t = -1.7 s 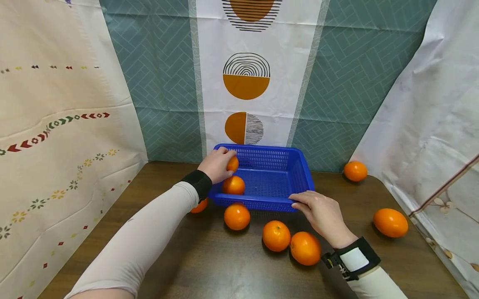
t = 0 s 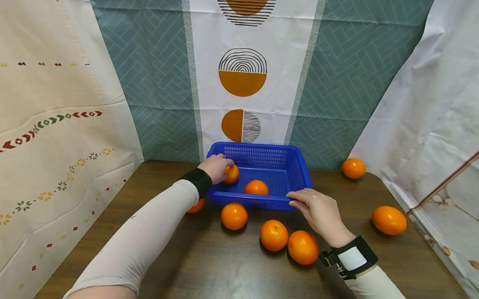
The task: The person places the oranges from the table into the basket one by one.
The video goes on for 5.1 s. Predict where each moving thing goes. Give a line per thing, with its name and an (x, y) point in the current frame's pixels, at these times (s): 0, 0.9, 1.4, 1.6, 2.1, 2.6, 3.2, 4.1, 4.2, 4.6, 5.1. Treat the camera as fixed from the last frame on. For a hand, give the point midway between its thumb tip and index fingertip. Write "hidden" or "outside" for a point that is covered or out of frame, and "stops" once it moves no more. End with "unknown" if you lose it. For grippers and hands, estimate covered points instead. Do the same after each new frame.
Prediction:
left hand: (228, 171) (230, 167) (227, 162) (225, 162) (219, 162) (214, 164) (203, 170) (198, 177) (198, 177) unknown

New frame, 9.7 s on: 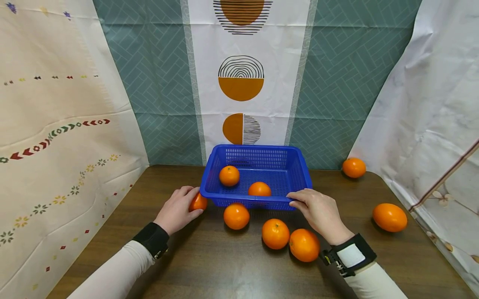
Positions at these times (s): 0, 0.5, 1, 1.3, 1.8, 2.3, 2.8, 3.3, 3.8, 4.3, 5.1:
orange: (197, 201) (196, 201) (193, 195) (192, 190) (190, 183) (187, 175) (197, 170) (212, 171) (224, 172) (229, 175) (229, 181)
left hand: (199, 200) (199, 200) (194, 193) (193, 189) (191, 182) (188, 174) (199, 170) (214, 169) (226, 170) (229, 174) (231, 180)

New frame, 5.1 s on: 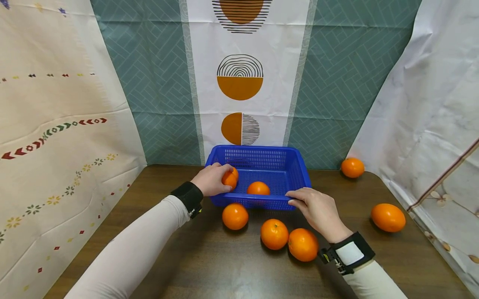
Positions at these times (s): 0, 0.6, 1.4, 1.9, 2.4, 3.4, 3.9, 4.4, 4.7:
left hand: (230, 180) (231, 184) (230, 188) (231, 189) (231, 189) (232, 185) (232, 179) stops

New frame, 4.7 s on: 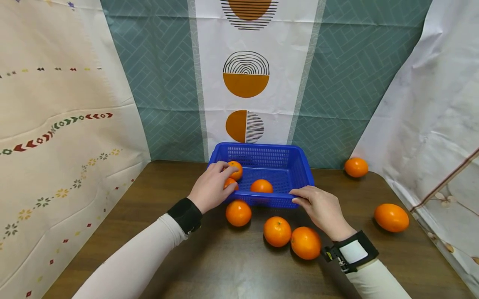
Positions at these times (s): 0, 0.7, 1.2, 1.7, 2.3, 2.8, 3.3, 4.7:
left hand: (235, 178) (240, 197) (245, 205) (251, 218) (249, 221) (246, 219) (245, 218) (242, 219)

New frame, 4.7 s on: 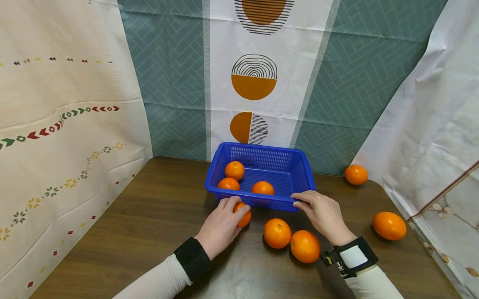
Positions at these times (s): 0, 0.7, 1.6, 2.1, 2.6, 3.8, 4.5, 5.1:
orange: (239, 215) (239, 215) (241, 211) (244, 199) (246, 190) (248, 178) stops
left hand: (244, 219) (244, 219) (245, 217) (248, 205) (251, 195) (252, 183) (251, 178) (249, 178)

